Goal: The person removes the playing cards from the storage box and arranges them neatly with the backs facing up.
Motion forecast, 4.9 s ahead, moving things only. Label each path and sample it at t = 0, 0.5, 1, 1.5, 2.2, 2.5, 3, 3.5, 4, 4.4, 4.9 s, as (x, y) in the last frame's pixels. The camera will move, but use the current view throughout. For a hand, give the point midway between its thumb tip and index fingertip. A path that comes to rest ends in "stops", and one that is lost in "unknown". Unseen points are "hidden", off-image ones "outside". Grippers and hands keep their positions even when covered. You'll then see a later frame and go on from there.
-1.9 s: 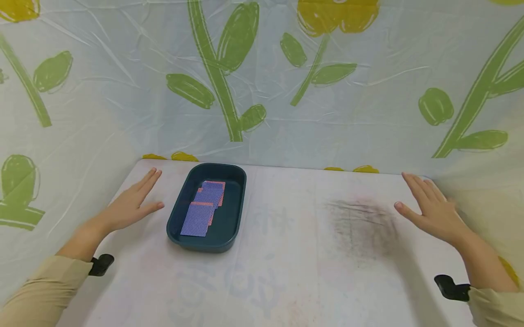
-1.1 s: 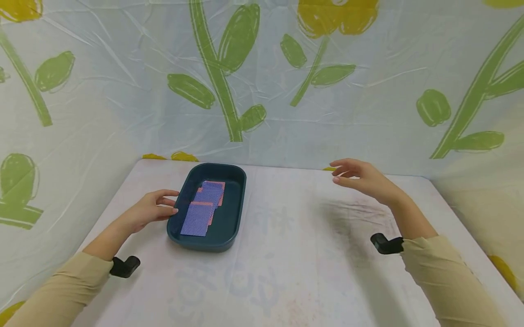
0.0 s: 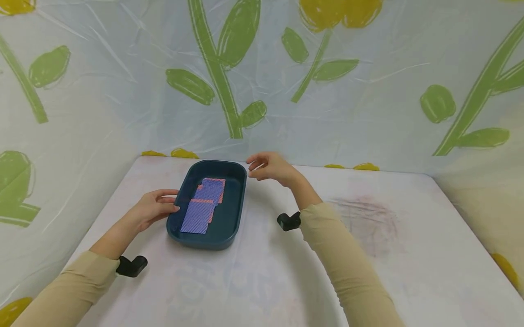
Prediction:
blue-backed playing card: (196, 217) (196, 217) (196, 217) (196, 217) (192, 210) (194, 207) (199, 200) (220, 184) (255, 175) (266, 181) (267, 179)
right hand: (255, 169) (222, 179) (207, 195) (212, 208) (208, 199) (210, 196) (217, 187) (237, 172) (273, 164) (282, 170) (285, 172)

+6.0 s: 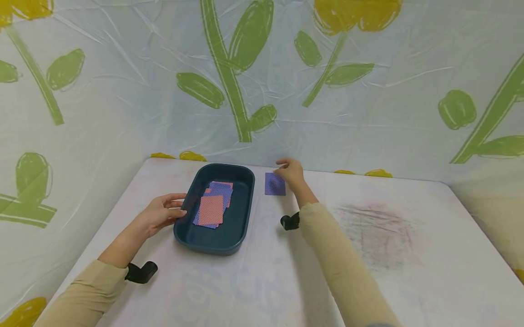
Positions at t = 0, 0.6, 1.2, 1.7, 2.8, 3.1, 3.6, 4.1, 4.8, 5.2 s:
red-backed playing card: (210, 210) (210, 210) (210, 210) (210, 210) (213, 208) (212, 208) (212, 207) (215, 202) (213, 198) (216, 193)
right hand: (285, 168) (254, 164) (220, 179) (221, 193) (222, 204) (223, 201) (224, 196) (225, 191) (227, 185) (228, 180)

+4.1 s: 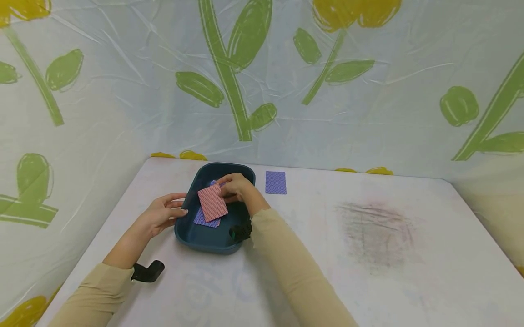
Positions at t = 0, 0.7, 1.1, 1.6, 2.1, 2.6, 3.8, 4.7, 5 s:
red-backed playing card: (213, 203) (212, 198) (214, 193) (223, 185) (237, 180) (249, 182) (280, 183) (294, 185) (298, 187)
right hand: (225, 190) (227, 184) (228, 179) (238, 172) (252, 168) (264, 171) (296, 172) (311, 176) (315, 176)

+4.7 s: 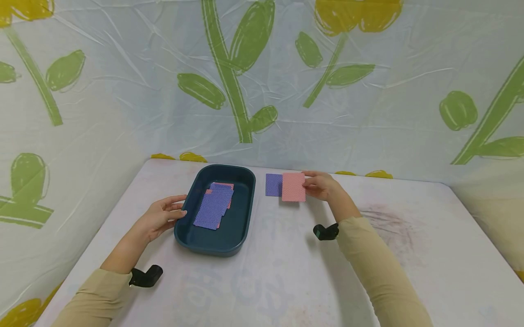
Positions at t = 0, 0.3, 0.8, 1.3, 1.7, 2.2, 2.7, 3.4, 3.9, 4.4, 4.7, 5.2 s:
right hand: (311, 178) (315, 179) (316, 181) (318, 179) (317, 178) (315, 178) (313, 178) (312, 177) (294, 170) (272, 167) (257, 171) (236, 180)

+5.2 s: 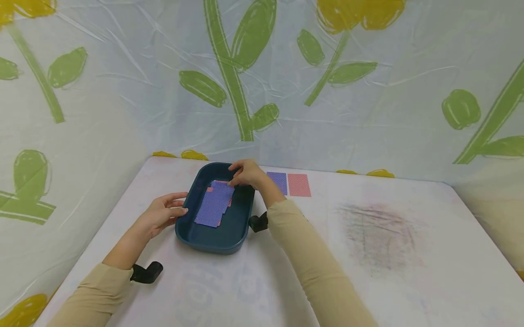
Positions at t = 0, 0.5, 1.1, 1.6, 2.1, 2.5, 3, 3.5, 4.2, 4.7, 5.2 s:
blue-backed playing card: (215, 202) (215, 202) (215, 202) (214, 200) (215, 197) (217, 196) (217, 191) (222, 184) (235, 178) (246, 174) (262, 174)
right hand: (237, 178) (225, 189) (229, 202) (231, 199) (233, 190) (233, 186) (233, 179) (239, 174) (252, 167) (263, 163) (278, 163)

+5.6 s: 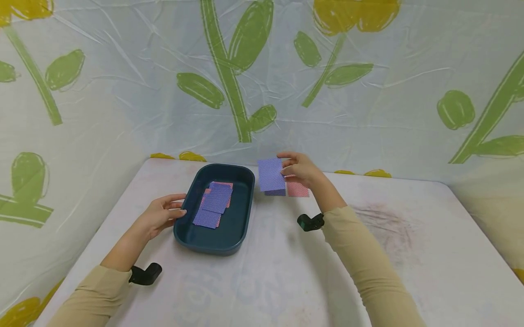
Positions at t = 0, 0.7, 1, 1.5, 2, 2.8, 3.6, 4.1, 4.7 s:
blue-backed playing card: (272, 174) (291, 178) (302, 179) (315, 183) (319, 187) stops
right hand: (288, 165) (308, 168) (319, 168) (331, 174) (336, 180) (335, 178) (329, 176) (296, 165) (264, 165)

